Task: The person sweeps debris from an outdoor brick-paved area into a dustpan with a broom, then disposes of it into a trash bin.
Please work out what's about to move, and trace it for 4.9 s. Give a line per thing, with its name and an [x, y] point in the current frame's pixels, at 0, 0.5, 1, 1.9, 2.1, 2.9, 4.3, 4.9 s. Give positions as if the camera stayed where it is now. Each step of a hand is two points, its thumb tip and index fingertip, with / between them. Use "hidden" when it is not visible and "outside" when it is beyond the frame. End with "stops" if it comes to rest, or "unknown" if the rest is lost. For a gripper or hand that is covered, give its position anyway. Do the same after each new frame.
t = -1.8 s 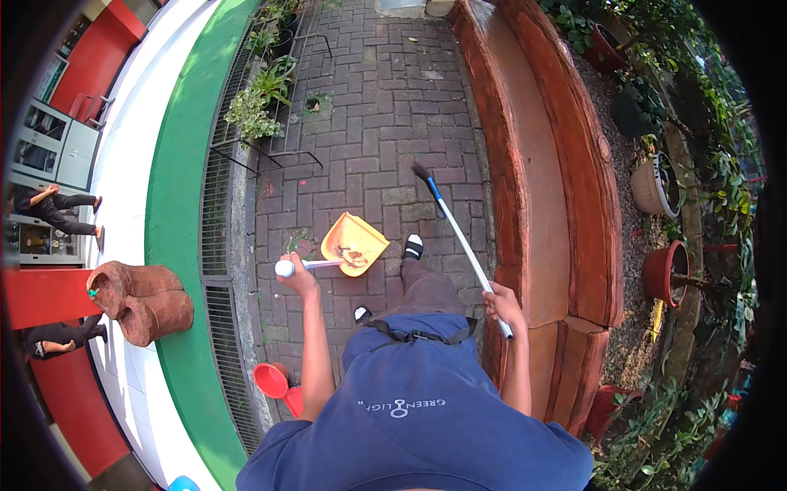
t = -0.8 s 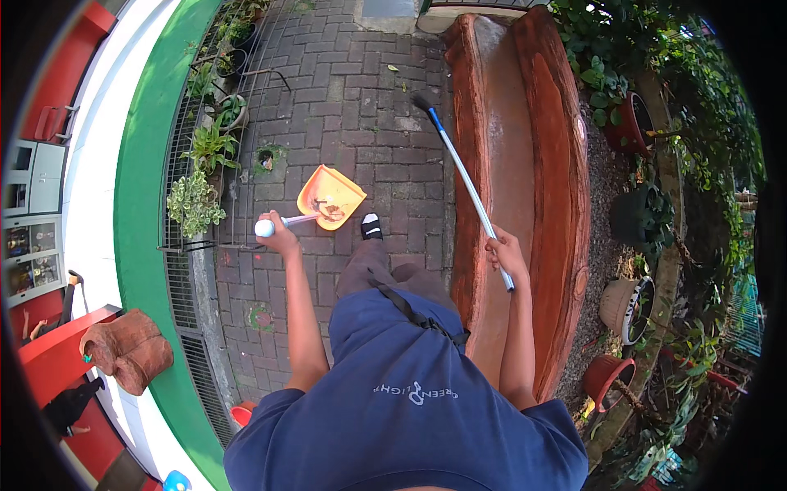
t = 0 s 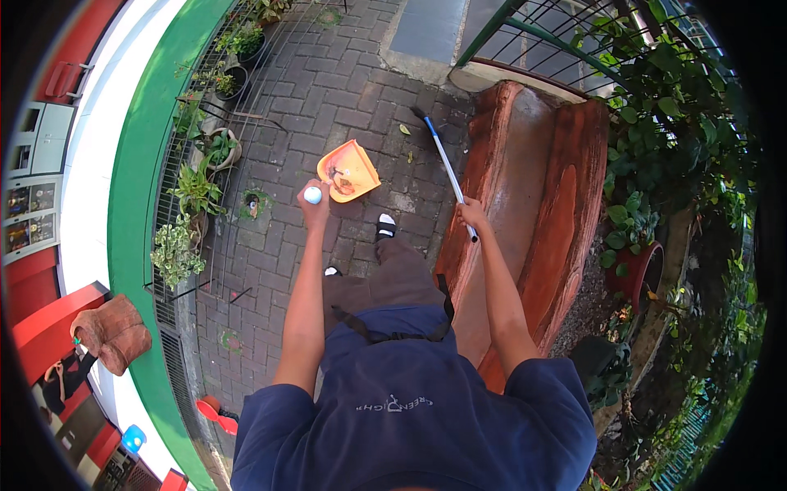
orange long-handled dustpan: [347, 172] [358, 158] [354, 163] [342, 170] [333, 175] [317, 186] [308, 198] [301, 196]
broom with blue head and silver handle: [445, 160] [407, 181] [423, 192] [381, 208] [381, 196] [370, 207] [393, 196] [394, 157]
left hand: [324, 183]/[320, 193] [338, 165]/[336, 174] [335, 172]/[333, 180] [320, 179]/[319, 189] [313, 187]/[312, 199] [291, 200]/[292, 208] [293, 213]/[295, 223] [286, 220]/[288, 230]
right hand: [456, 205]/[456, 207] [425, 213]/[427, 218] [456, 249]/[452, 236] [425, 247]/[419, 238] [437, 244]/[430, 232] [428, 235]/[422, 225] [455, 223]/[453, 211] [439, 170]/[445, 171]

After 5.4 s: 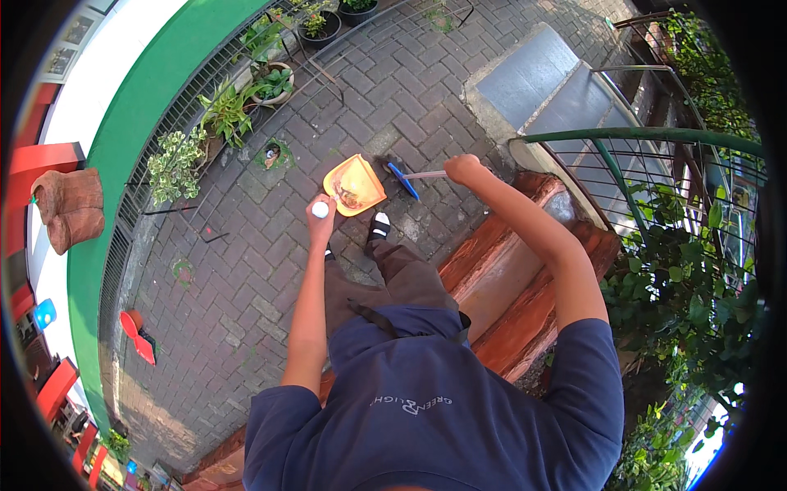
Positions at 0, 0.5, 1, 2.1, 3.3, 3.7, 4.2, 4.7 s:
orange long-handled dustpan: [353, 187] [341, 189] [291, 223] [284, 436] [199, 480] [189, 487] [179, 488] [169, 486]
broom with blue head and silver handle: [425, 176] [428, 184] [428, 182] [241, 309] [168, 439] [157, 448] [149, 462] [147, 469]
left hand: [334, 198]/[329, 207] [325, 197]/[321, 209] [263, 271]/[269, 283] [306, 448]/[312, 448] outside outside outside outside
right hand: [454, 175]/[457, 173] [495, 189]/[488, 178] [497, 219]/[498, 211] [259, 285]/[241, 266] [147, 433]/[153, 434] [146, 448]/[144, 443] [136, 461]/[137, 459] [137, 468]/[138, 466]

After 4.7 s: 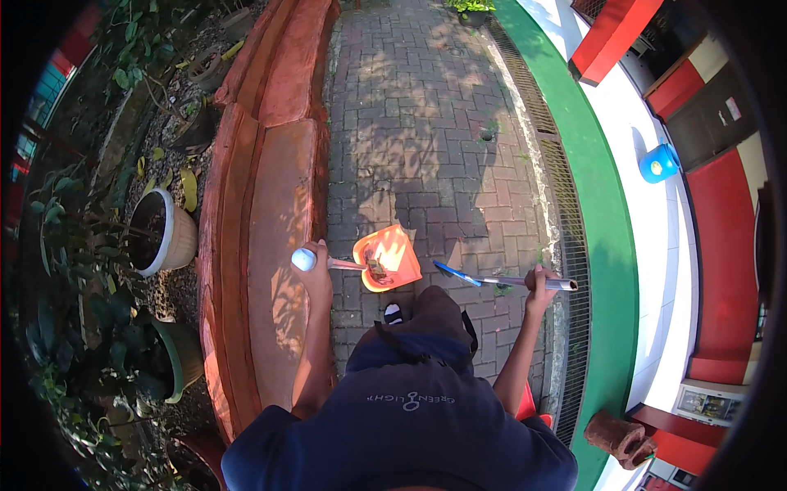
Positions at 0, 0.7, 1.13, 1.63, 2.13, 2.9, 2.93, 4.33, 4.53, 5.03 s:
orange long-handled dustpan: [384, 260] [382, 32] outside outside outside outside outside outside outside outside
broom with blue head and silver handle: [498, 280] [465, 46] [467, 6] outside outside outside outside outside outside outside
left hand: [323, 242]/[320, 257] [339, 25]/[337, 29] outside outside outside outside stops
right hand: [541, 265]/[538, 284] [481, 34]/[491, 44] outside/[495, 4] outside outside outside outside outside outside outside

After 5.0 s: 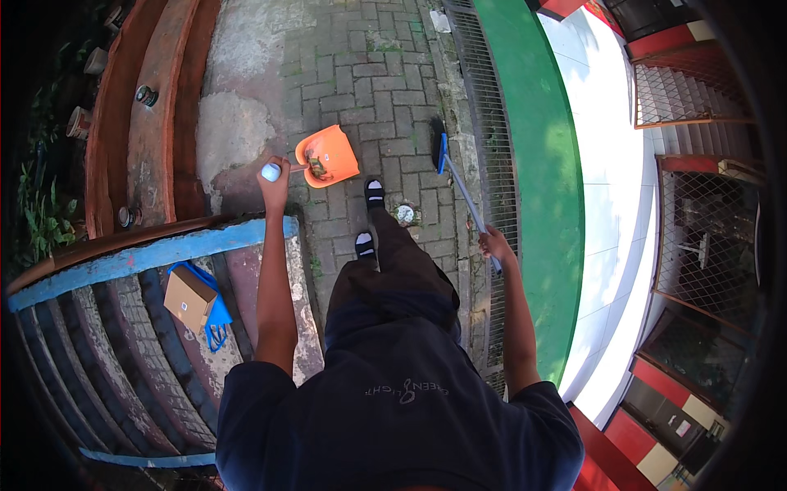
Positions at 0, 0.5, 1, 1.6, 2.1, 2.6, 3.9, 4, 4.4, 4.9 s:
orange long-handled dustpan: [325, 158] [315, 123] [308, 115] [298, 118] [291, 113] [304, 55] outside outside outside outside
broom with blue head and silver handle: [464, 191] [411, 141] [350, 142] [367, 126] [332, 115] [409, 19] outside outside outside outside
left hand: [286, 158]/[283, 171] [292, 120]/[290, 128] [285, 115]/[283, 122] [270, 116]/[268, 125] [262, 121]/[259, 130] [243, 57]/[245, 65] outside outside outside outside
right hand: [479, 234]/[477, 231] [415, 160]/[415, 166] [386, 162]/[384, 164] [377, 155]/[377, 160] [373, 132]/[367, 131] [438, 44]/[437, 45] outside outside outside outside

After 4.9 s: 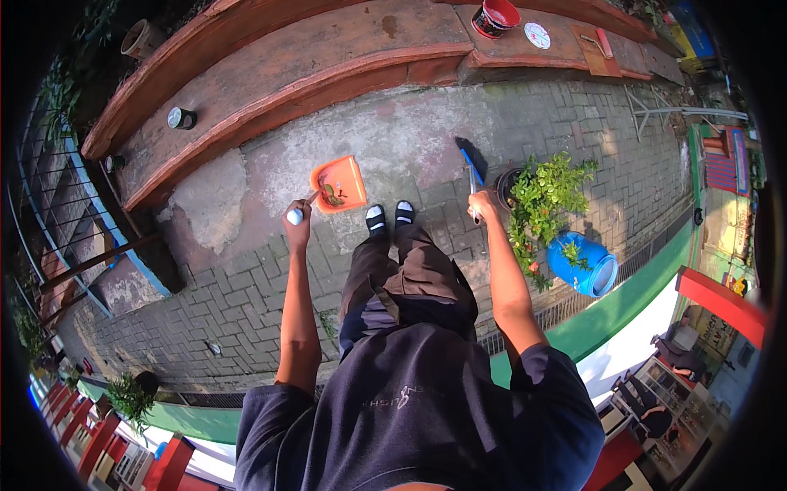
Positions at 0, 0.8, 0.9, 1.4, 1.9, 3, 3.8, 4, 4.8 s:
orange long-handled dustpan: [336, 185] [325, 187] [323, 190] [326, 190] [323, 193] [371, 153] [431, 118] [464, 107] [599, 89]
broom with blue head and silver handle: [473, 180] [375, 208] [397, 207] [412, 210] [362, 225] [463, 164] [494, 146] [542, 127] [641, 155]
left hand: [306, 203]/[305, 212] [296, 198]/[298, 204] [295, 202]/[296, 210] [292, 197]/[293, 205] [290, 200]/[290, 207] [309, 159]/[310, 169] [372, 91]/[370, 99] [421, 63]/[416, 70] [589, 50]/[584, 51]
right hand: [471, 201]/[470, 205] [423, 236]/[416, 231] [453, 242]/[445, 233] [422, 245]/[421, 245] [397, 260]/[392, 257] [456, 194]/[456, 197] [504, 191]/[503, 196] [548, 172]/[540, 168] [640, 179]/[634, 179]

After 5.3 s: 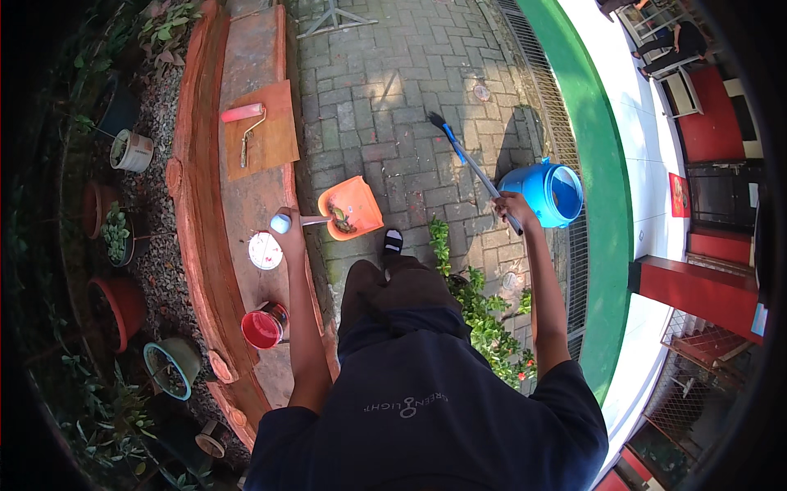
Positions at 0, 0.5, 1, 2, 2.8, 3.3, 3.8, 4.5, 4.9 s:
orange long-handled dustpan: [348, 210] [341, 117] [337, 87] [333, 88] [352, 61] [366, 22] [373, 9] [367, 13] [360, 7]
broom with blue head and silver handle: [477, 171] [446, 127] [403, 107] [379, 84] [451, 63] [483, 44] [494, 47] [419, 31] [392, 30]
left hand: [294, 206]/[295, 219] [305, 110]/[301, 118] [310, 84]/[306, 88] [307, 83]/[304, 87] [303, 74]/[305, 78] [318, 23]/[319, 26] [326, 16]/[326, 18] [328, 15]/[327, 17] [329, 8]/[327, 10]
right hand: [495, 199]/[494, 200] [463, 154]/[465, 156] [409, 133]/[410, 134] [414, 109]/[410, 109] [472, 88]/[477, 87] [518, 68]/[517, 70] [501, 61]/[503, 63] [440, 43]/[439, 45] [411, 39]/[412, 41]

